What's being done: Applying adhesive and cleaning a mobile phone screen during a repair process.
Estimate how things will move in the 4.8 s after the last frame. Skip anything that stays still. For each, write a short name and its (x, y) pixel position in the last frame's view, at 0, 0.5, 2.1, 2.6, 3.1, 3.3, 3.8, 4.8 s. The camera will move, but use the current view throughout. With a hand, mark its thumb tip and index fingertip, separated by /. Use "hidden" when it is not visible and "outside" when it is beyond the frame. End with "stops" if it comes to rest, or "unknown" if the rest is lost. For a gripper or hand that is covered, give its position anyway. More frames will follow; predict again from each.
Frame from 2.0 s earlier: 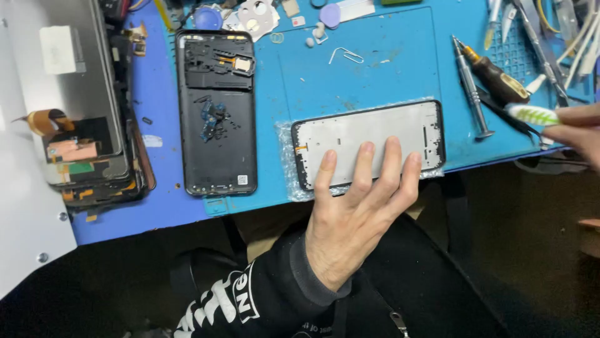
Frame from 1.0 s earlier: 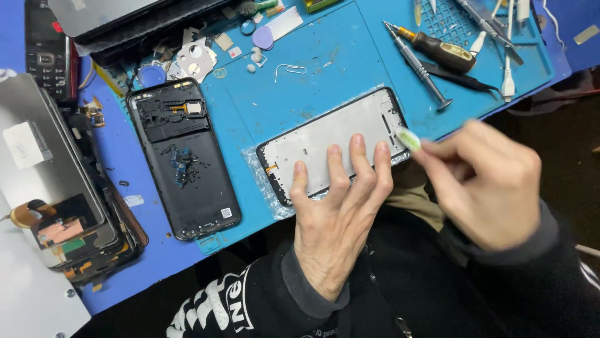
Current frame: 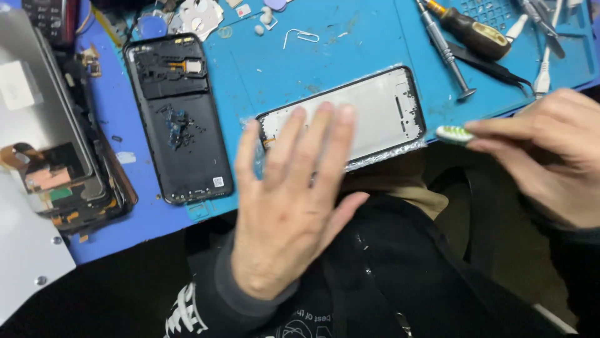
green and white toothbrush: (478, 137) (338, 173) (349, 169) (426, 124) (473, 96) (401, 142) (378, 179) (366, 176)
left hand: (358, 200)/(344, 113) (316, 217)/(281, 121) (314, 213)/(297, 144) (333, 208)/(325, 170) (316, 219)/(315, 207) (284, 208)/(283, 198) (274, 179)/(276, 155) (276, 184)/(278, 157)
right hand: (475, 144)/(475, 124) (368, 183)/(321, 167) (397, 182)/(355, 158) unknown

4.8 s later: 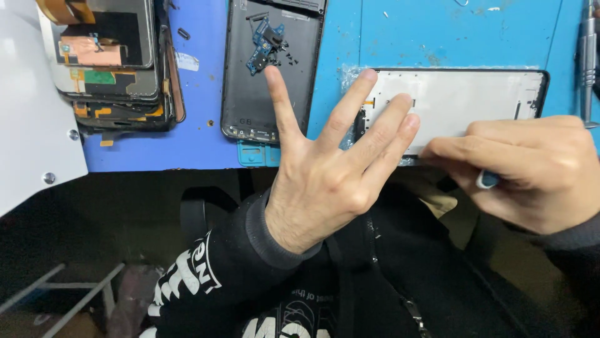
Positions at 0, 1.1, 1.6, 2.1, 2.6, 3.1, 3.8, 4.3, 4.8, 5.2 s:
green and white toothbrush: (489, 178) hidden (531, 152) (431, 156) (434, 169) (578, 160) (433, 162) (381, 165) (379, 160) (420, 173)
left hand: (389, 152)/(410, 120) (400, 181)/(425, 125) (401, 182)/(409, 134) (392, 171)/(404, 130) (396, 174)/(412, 134) (400, 190)/(411, 143) (480, 197)/(512, 154) (463, 188)/(472, 144) (465, 189)/(481, 143) (466, 184)/(489, 136)

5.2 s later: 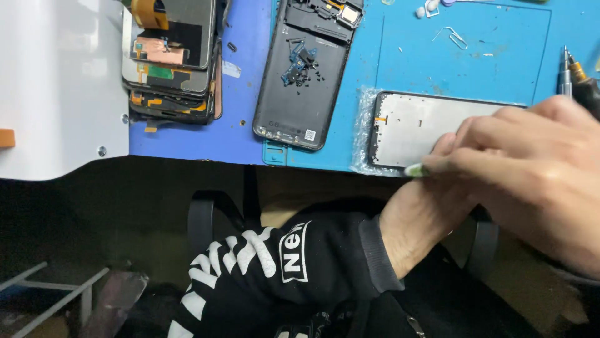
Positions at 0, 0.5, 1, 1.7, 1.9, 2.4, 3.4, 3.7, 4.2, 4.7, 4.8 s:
green and white toothbrush: (431, 171) (403, 94) (433, 106) (562, 110) (447, 115) (472, 107) outside (591, 151) outside hidden hidden
left hand: (466, 194)/(486, 151) (459, 208)/(464, 172) (467, 208)/(482, 162) (480, 199)/(513, 147) (469, 213)/(487, 166) (462, 209)/(481, 166) (492, 197)/(533, 143) (492, 198)/(534, 142) (482, 213)/(539, 149) (354, 226)/(357, 181) (354, 220)/(342, 155)
right hand: (464, 178)/(430, 153) (426, 107)/(414, 98) (451, 125)/(449, 112) (551, 123)/(555, 115) (461, 128)/(467, 118) (479, 125)/(487, 116) outside (576, 166)/(592, 151) (597, 200)/outside (501, 175)/(540, 121) (443, 188)/(481, 116)

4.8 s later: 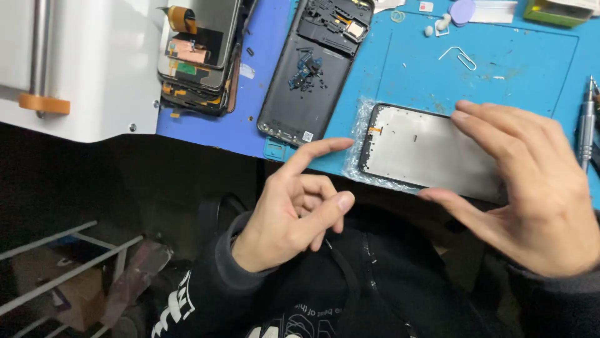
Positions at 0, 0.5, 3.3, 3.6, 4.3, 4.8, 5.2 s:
left hand: (346, 199)/(345, 143) (333, 185)/(358, 140) unknown
right hand: (437, 184)/(470, 113) (420, 191)/(440, 120) (449, 191)/(473, 143) (443, 196)/(465, 149) (574, 184)/(589, 177) (497, 206)/(537, 139) (489, 212)/(526, 145)

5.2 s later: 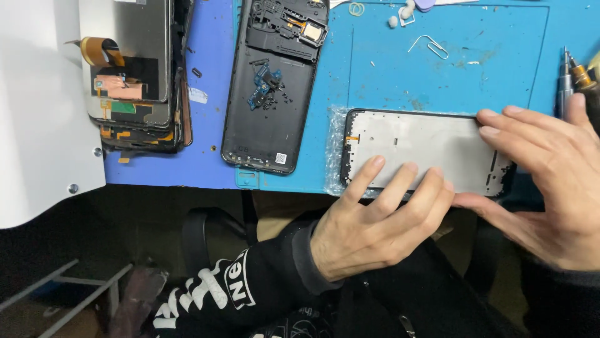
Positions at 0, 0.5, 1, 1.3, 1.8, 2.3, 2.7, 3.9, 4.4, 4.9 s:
left hand: (430, 214)/(447, 186) (340, 234)/(345, 237) (378, 178)/(354, 105) (375, 186)/(349, 69) (377, 193)/(352, 68) (378, 191)/(352, 64) (382, 189)/(344, 55) (313, 149)/(319, 145) (260, 175)/(261, 170) (294, 158)/(300, 152)
right hand: (461, 201)/(492, 131) (369, 251)/(372, 146) (359, 252)/(368, 143) (438, 222)/(510, 112) (454, 221)/(522, 133) (491, 206)/(571, 129) (431, 230)/(472, 161) unknown

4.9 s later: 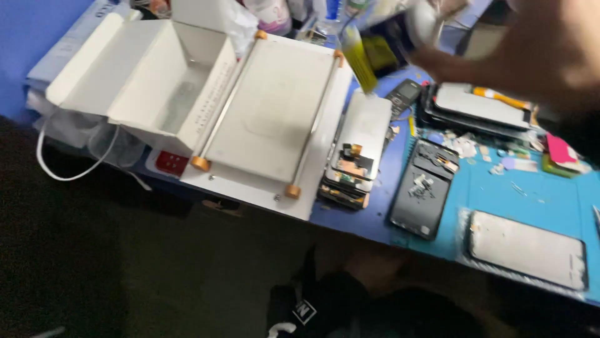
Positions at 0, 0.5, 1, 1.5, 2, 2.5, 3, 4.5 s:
blue and yellow glue tube: (386, 45) outside outside outside outside outside outside outside
left hand: (359, 269)/(367, 263) outside outside outside outside/(599, 278) outside outside outside
right hand: (424, 62)/(440, 12) outside outside outside outside outside outside outside

